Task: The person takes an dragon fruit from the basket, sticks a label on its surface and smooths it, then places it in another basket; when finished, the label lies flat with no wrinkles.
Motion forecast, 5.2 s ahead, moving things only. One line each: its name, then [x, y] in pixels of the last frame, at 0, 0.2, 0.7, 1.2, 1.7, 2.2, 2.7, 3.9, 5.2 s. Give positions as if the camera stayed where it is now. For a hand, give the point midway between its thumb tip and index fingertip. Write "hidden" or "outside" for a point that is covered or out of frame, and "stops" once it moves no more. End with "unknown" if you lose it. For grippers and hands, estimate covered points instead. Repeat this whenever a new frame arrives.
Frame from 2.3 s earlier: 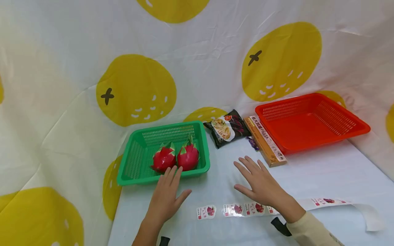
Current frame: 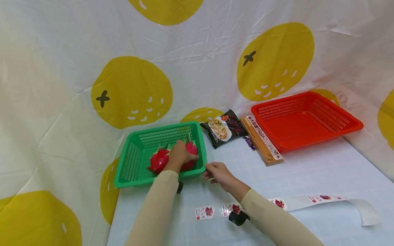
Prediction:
dragon fruit with long green leaves: [190, 154] [189, 153] [190, 171] [217, 242] outside [233, 243] [222, 216] [218, 206] [218, 206]
long white label backing strip: [294, 203] [294, 203] [294, 203] [294, 203] [287, 198] [288, 201] [286, 184] [275, 184] [281, 184]
white dragon fruit label: [204, 213] [204, 213] [204, 213] [204, 213] [204, 213] [204, 207] [207, 180] [205, 172] [212, 173]
white dragon fruit label: [231, 209] [231, 209] [231, 209] [231, 209] [229, 207] [229, 206] [229, 183] [228, 188] [225, 189]
left hand: [188, 153] [187, 150] [189, 180] outside outside outside [223, 220] [206, 184] [216, 181]
right hand: [204, 169] [204, 168] [204, 169] [208, 173] [231, 206] [234, 209] [232, 185] [227, 185] [216, 176]

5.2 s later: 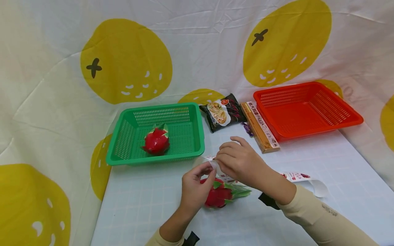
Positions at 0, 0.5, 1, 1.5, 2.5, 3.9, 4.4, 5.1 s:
dragon fruit with long green leaves: [217, 194] [217, 194] [217, 194] [213, 191] [208, 190] [218, 184] stops
long white label backing strip: [286, 177] [259, 178] [260, 177] [261, 176] [264, 172] stops
white dragon fruit label: [211, 160] [234, 137] [230, 158] [236, 134] [205, 178] [202, 189] stops
white dragon fruit label: [225, 178] [236, 176] [240, 177] [240, 149] [245, 160] stops
left hand: [215, 169] [216, 170] [212, 164] [210, 191] [197, 185] [199, 181] stops
right hand: [216, 163] [240, 136] [232, 152] [243, 135] [208, 188] [203, 208] [203, 209] [208, 213]

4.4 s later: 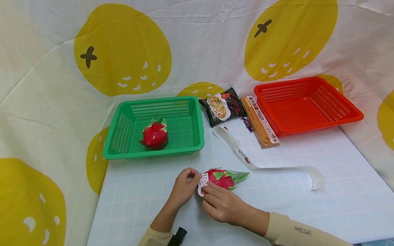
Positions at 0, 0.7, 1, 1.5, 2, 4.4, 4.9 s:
dragon fruit with long green leaves: [218, 180] [217, 181] [217, 181] [217, 181] [217, 180] [295, 102] [285, 111]
white dragon fruit label: [203, 184] [203, 185] [204, 182] [205, 185] [205, 184] [288, 98] [280, 107]
right hand: [203, 206] [208, 209] [210, 210] [211, 217] [212, 212] [294, 109] [289, 116]

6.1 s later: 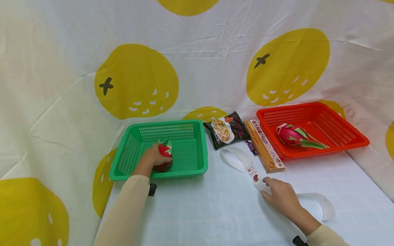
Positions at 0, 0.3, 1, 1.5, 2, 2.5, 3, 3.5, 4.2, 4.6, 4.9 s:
red dragon fruit: [163, 156] [163, 156] [170, 149] [220, 213] [231, 222] [227, 208] [226, 207] [231, 211] stops
long white label backing strip: [263, 187] [262, 188] [265, 188] [263, 186] [264, 183] [264, 176] [261, 179] [252, 193] [246, 198] [245, 201] [247, 202]
white dragon fruit label: [253, 174] [253, 175] [255, 174] [255, 174] [256, 173] [250, 166] [244, 169] [231, 183] stops
left hand: [161, 152] [162, 153] [168, 151] [221, 219] [233, 231] [227, 214] [227, 206] [227, 191] [230, 191] [232, 193] [233, 195]
right hand: [263, 190] [264, 192] [269, 191] [266, 185] [263, 180] [259, 170] [254, 173] [242, 184] [232, 194] stops

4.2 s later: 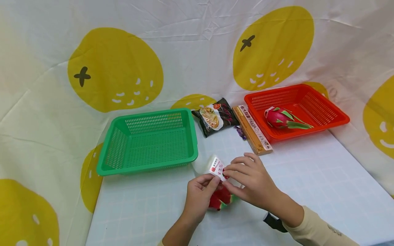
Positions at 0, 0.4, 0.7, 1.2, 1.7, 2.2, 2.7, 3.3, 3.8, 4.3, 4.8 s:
long white label backing strip: [236, 183] [236, 186] [237, 187] [235, 187] [209, 166] [234, 186] [234, 185] stops
white dragon fruit label: [217, 169] [217, 172] [218, 172] [218, 172] [217, 174] [217, 171] [217, 172] [217, 172] [218, 172] [215, 171] [209, 168]

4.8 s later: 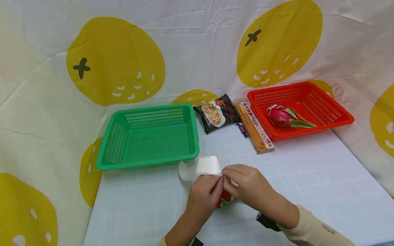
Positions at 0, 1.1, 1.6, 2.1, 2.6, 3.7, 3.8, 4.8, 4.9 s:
white dragon fruit label: [211, 167] [210, 167] [210, 164] [208, 167] [207, 168] [205, 172] stops
left hand: [223, 181] [223, 181] [219, 174] [218, 172] [217, 175] [215, 176] stops
right hand: [221, 180] [222, 179] [221, 179] [223, 175] [222, 179] [228, 171] [228, 170] [221, 170] [222, 169]

